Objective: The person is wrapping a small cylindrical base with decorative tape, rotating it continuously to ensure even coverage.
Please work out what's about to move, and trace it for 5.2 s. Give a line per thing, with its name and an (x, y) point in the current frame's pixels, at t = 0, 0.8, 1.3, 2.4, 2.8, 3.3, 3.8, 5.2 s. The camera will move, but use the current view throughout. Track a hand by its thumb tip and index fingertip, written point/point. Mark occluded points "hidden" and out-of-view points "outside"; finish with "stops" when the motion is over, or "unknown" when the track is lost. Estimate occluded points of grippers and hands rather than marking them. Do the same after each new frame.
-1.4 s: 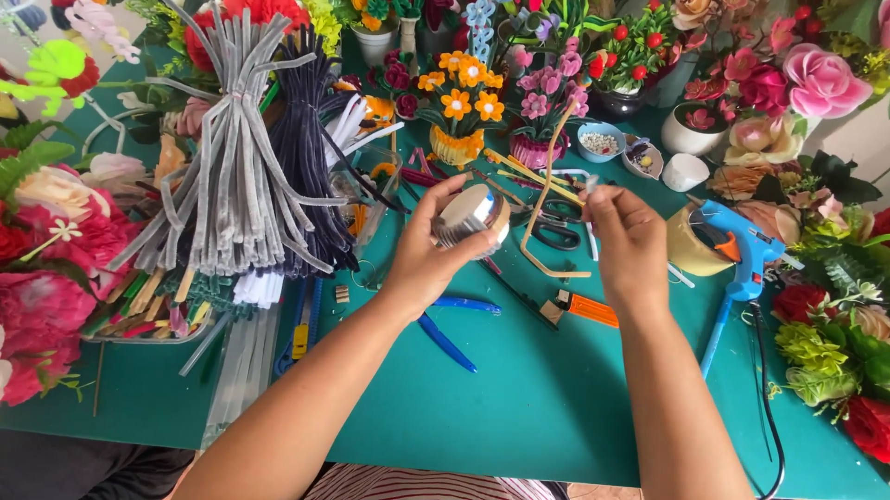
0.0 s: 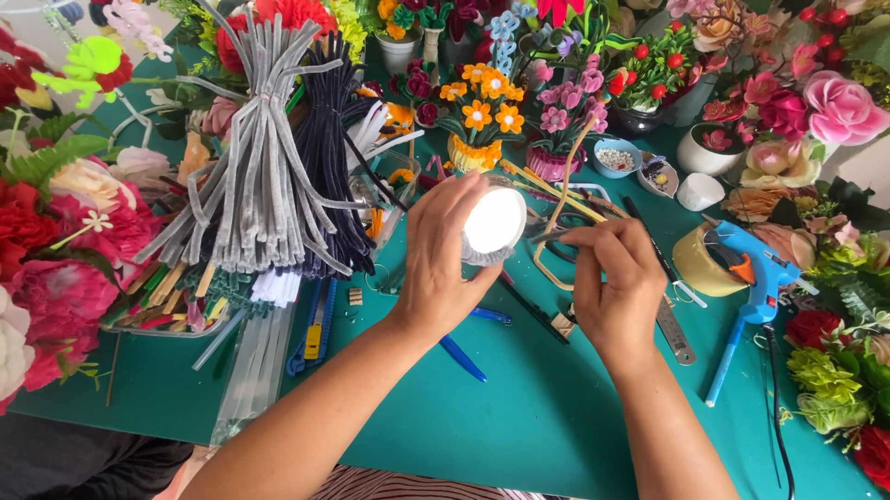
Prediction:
small cylindrical base partly covered in gray pipe cleaners: (491, 224) (498, 239) (500, 239) (484, 224) (492, 235) (488, 227) (498, 226) (488, 225)
short gray pipe cleaner piece: (551, 235) hidden hidden (540, 229) (549, 221) (545, 226) (530, 244) hidden
left hand: (501, 246)/(489, 195) (512, 249)/(542, 241) (515, 248)/(542, 243) (497, 242)/(479, 190) (481, 230)/(485, 202) (516, 260)/(485, 186) (500, 259)/(502, 189) (518, 251)/(505, 212)
right hand: (592, 235)/(569, 243) (506, 261)/(505, 281) (511, 252)/(504, 280) (571, 232)/(554, 224) (593, 229)/(582, 213) (567, 231)/(564, 227) (561, 248)/(547, 237) (526, 253)/(518, 240)

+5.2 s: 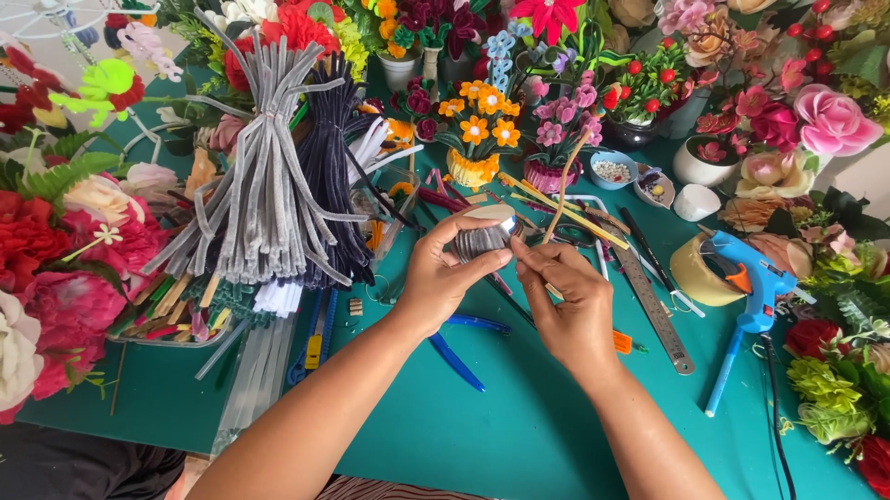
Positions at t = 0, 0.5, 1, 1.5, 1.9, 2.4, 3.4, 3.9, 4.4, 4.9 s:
small cylindrical base partly covered in gray pipe cleaners: (485, 235) (486, 246) (483, 248) (489, 249) (490, 237) (492, 235) (505, 234) (506, 236) (498, 246) (495, 257)
left hand: (514, 259)/(502, 222) (495, 238)/(490, 220) (494, 234)/(483, 223) (502, 250)/(490, 220) (504, 252)/(486, 214) (514, 275)/(469, 191) (496, 254)/(481, 190) (515, 276)/(488, 191) (491, 227)/(503, 241) (496, 221)/(512, 249)
right hand: (522, 261)/(514, 249) (513, 261)/(511, 260) (509, 264)/(507, 259) (517, 260)/(513, 253) (533, 253)/(536, 249) (512, 264)/(518, 254) (529, 262)/(521, 265) (532, 252)/(517, 259) (544, 247)/(550, 235) (520, 263)/(525, 237)

